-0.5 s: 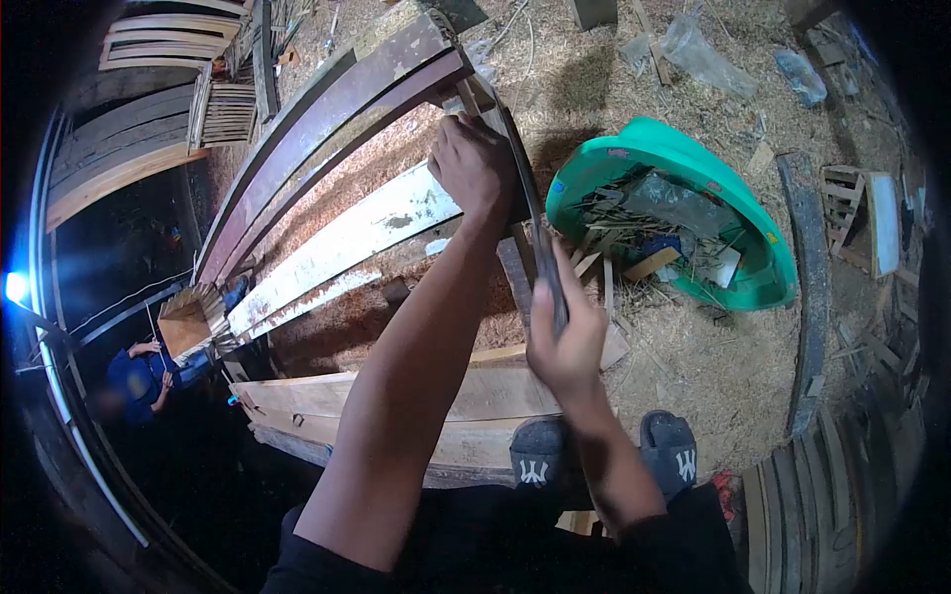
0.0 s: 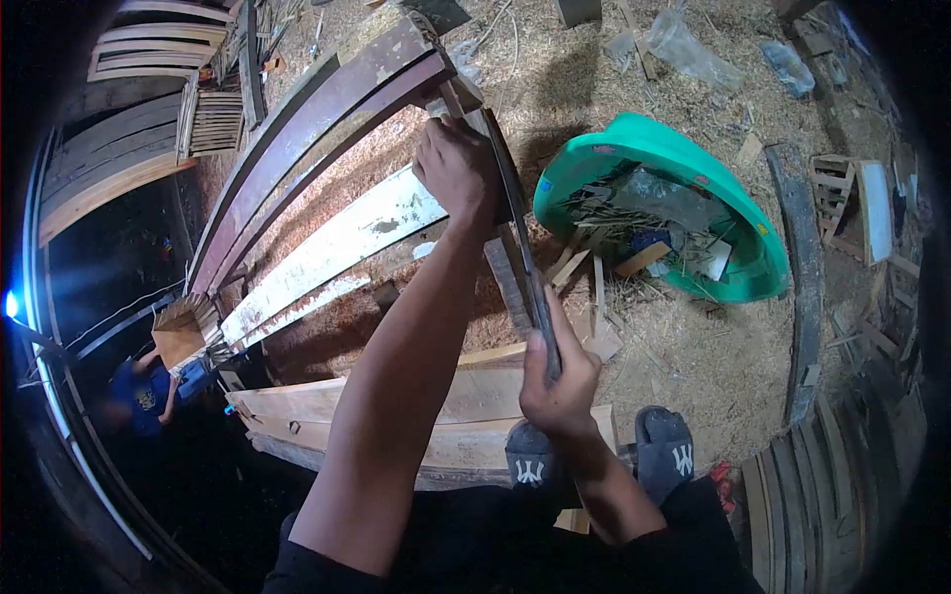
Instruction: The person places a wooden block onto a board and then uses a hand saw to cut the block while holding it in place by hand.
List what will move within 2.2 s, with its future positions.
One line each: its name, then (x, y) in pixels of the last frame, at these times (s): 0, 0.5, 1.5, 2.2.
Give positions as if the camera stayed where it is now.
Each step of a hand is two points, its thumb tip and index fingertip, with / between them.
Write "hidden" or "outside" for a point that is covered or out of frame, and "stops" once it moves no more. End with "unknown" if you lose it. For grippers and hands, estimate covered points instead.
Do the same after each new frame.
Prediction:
hand saw: (525, 247) (513, 186) (523, 238) (520, 242)
right hand: (536, 329)/(556, 276) (517, 257)/(533, 215) (528, 302)/(541, 253) (531, 315)/(548, 263)

